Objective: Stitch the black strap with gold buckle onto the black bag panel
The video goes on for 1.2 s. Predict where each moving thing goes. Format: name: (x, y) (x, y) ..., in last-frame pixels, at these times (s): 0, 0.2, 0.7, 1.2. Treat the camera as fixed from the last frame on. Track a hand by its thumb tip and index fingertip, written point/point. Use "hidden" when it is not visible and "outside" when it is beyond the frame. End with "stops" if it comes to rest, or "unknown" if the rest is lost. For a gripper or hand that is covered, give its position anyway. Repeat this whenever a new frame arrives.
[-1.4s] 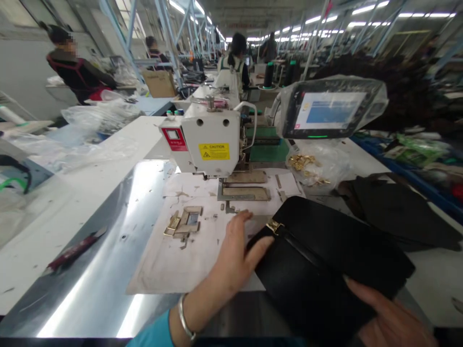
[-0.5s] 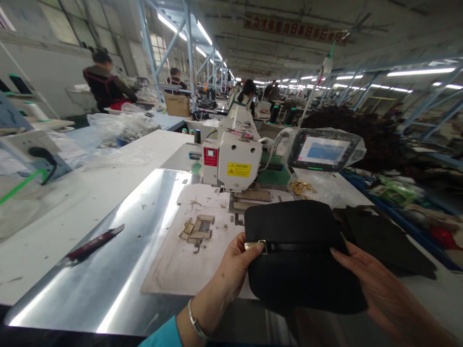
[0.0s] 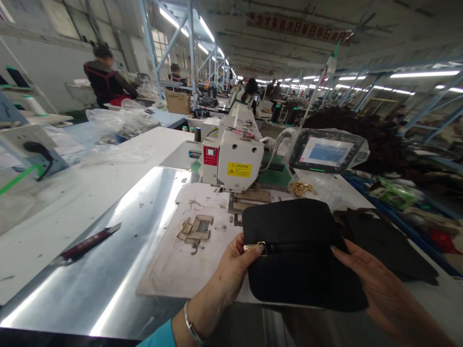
left hand: (265, 248)/(261, 239) (265, 248)/(262, 240) (273, 251)/(268, 242) (280, 257)/(274, 247)

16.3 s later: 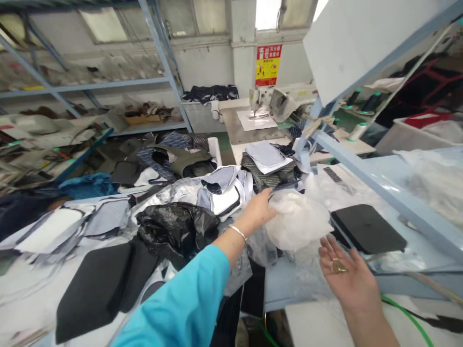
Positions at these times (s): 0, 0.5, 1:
left hand: (277, 212)/(275, 192) outside (51, 319)/(55, 322)

